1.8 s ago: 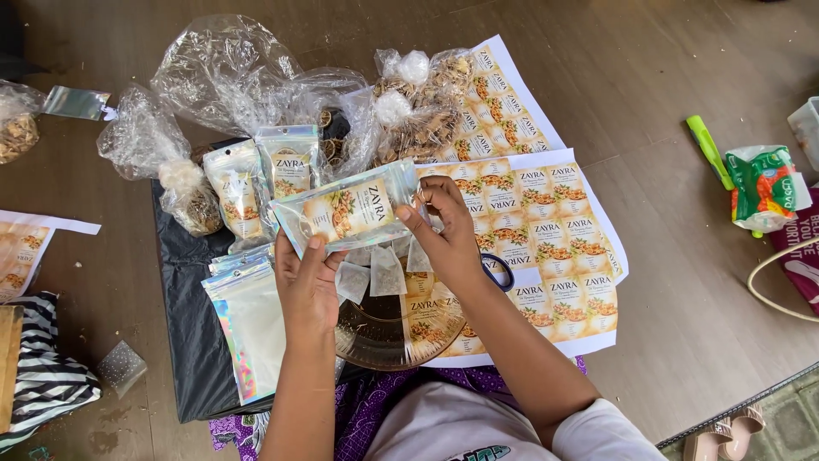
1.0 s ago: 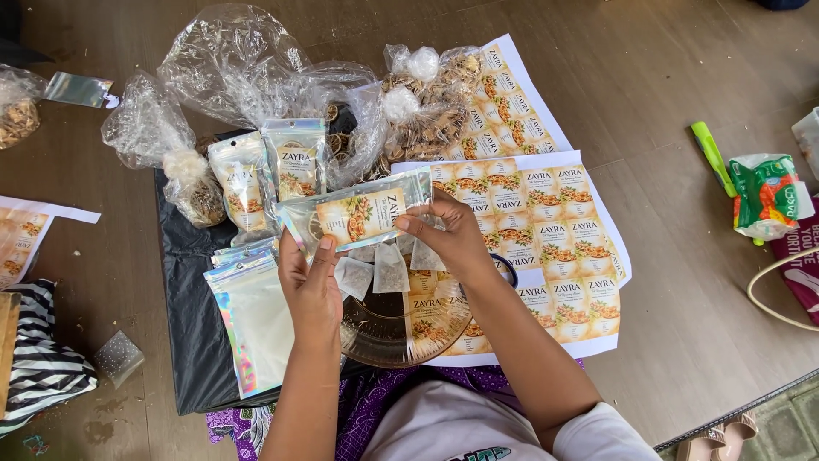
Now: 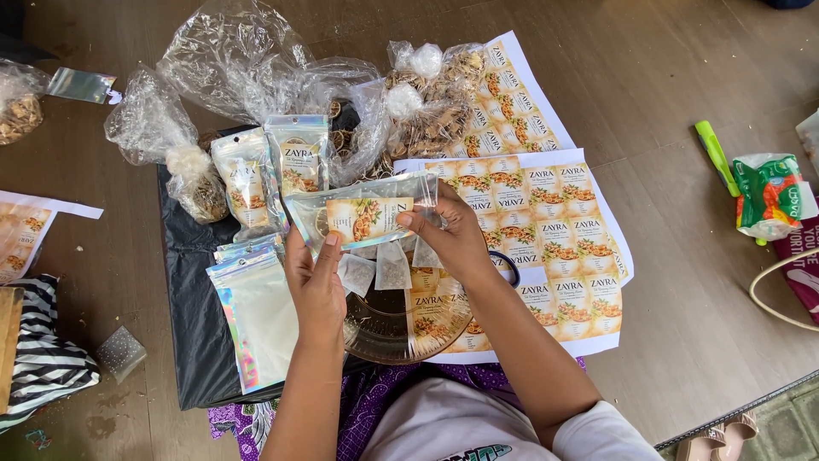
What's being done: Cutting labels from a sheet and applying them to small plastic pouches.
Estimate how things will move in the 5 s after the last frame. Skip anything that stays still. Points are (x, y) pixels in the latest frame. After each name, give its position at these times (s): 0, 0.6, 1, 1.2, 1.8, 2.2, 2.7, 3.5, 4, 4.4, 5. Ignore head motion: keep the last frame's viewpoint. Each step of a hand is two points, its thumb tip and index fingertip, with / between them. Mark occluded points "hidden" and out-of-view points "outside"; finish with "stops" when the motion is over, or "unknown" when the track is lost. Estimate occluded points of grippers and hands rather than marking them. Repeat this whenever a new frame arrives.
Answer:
filled holographic pouch with ZAYRA label: (362, 215) (361, 215) (360, 214) (360, 215) (386, 219) (397, 232) (382, 253) (379, 254) stops
left hand: (331, 233)/(307, 204) (333, 233)/(307, 204) (337, 230)/(309, 203) (340, 228)/(312, 201) (324, 239)/(334, 226) (361, 248)/(367, 224) (375, 241)/(379, 229) (376, 231)/(383, 231) (371, 233)/(374, 222) (354, 230)/(363, 231) (349, 232)/(345, 246)
right hand: (401, 216)/(409, 217) (404, 215)/(405, 215) (405, 215)/(403, 211) (402, 218)/(401, 212) (426, 192)/(432, 184) (418, 194)/(419, 193) (380, 235)/(397, 220) (397, 211)/(390, 215) (391, 224)/(401, 230) (386, 231)/(388, 227) (398, 231)/(401, 224)

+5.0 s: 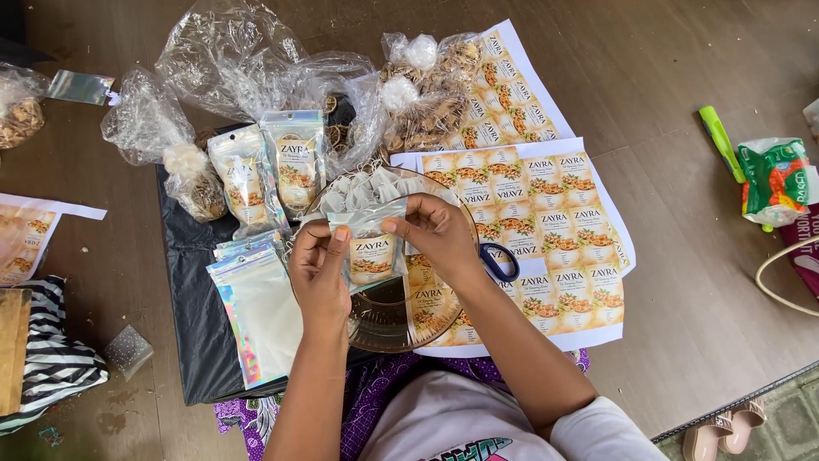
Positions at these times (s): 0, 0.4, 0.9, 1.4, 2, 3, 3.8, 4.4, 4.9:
filled holographic pouch with ZAYRA label: (370, 247) (375, 246) (377, 251) (376, 256) stops
left hand: (345, 227)/(341, 241) (354, 225)/(350, 229) (356, 224)/(353, 235) (375, 232)/(366, 227) (382, 235)/(376, 233) (363, 229)/(371, 228) (348, 223)/(358, 246) (372, 230)/(370, 231) (349, 230)/(360, 248)
right hand: (395, 225)/(398, 218) (392, 225)/(400, 220) (392, 225)/(397, 224) (385, 232)/(389, 233) (387, 232)/(395, 236) (389, 223)/(400, 233) (389, 223)/(388, 226) stops

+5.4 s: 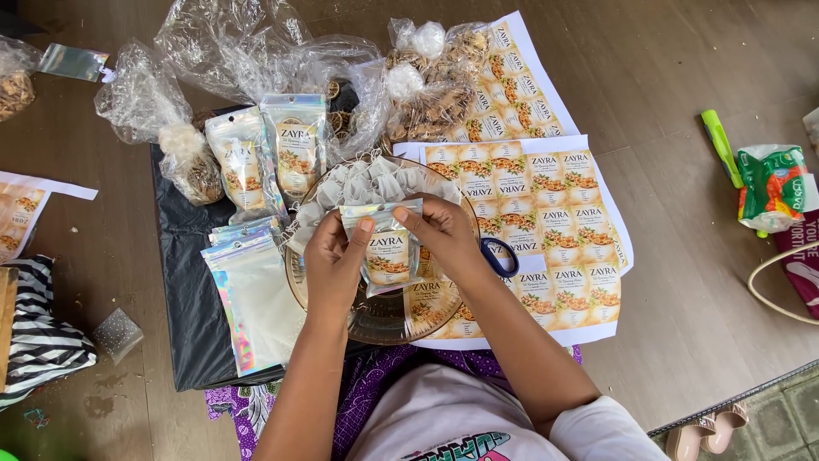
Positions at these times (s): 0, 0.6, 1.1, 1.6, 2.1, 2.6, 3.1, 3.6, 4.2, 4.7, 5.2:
filled holographic pouch with ZAYRA label: (385, 247) (380, 252) (380, 246) (347, 200) (356, 207) (375, 223) (364, 183) (365, 178) (356, 176) (360, 178) (368, 170)
left hand: (369, 219)/(370, 224) (350, 213)/(362, 238) (342, 209)/(356, 223) (369, 224)/(358, 206) (321, 211)/(326, 191) (346, 212)/(351, 224) (345, 214)/(341, 212) (340, 217)/(338, 210) (341, 217)/(339, 211) stops
right hand: (402, 216)/(393, 217) (393, 210)/(388, 216) (404, 202)/(402, 218) (392, 221)/(393, 194) (395, 218)/(391, 215) (404, 201)/(406, 207) (408, 199)/(403, 179) (406, 204)/(401, 200) (402, 211)/(402, 195) (407, 210)/(403, 199) (410, 201)/(406, 192)

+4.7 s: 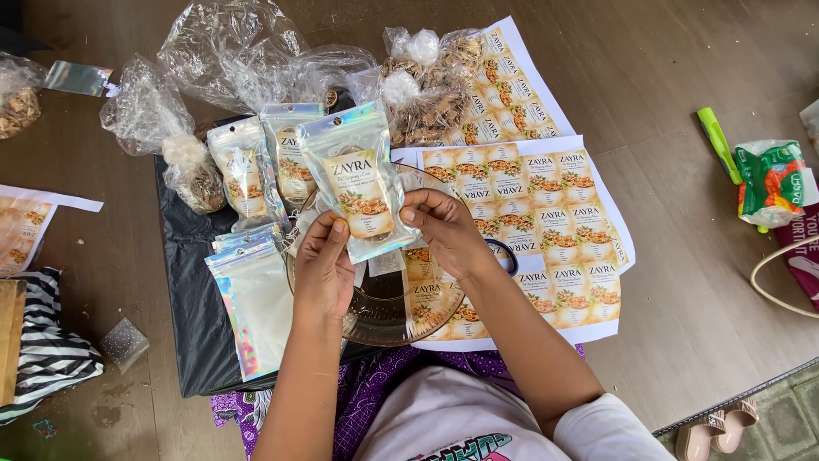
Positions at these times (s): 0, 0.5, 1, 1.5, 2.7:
filled holographic pouch with ZAYRA label: (357, 183) (364, 175) (361, 225) (365, 239) (377, 253)
left hand: (342, 224)/(345, 211) (341, 222)/(343, 216) (352, 220)/(343, 201) (333, 218)/(331, 229) (360, 218)/(363, 227)
right hand: (403, 213)/(399, 202) (406, 204)/(402, 195) (391, 214)/(391, 205) (392, 216)/(391, 216) (387, 223)/(385, 215)

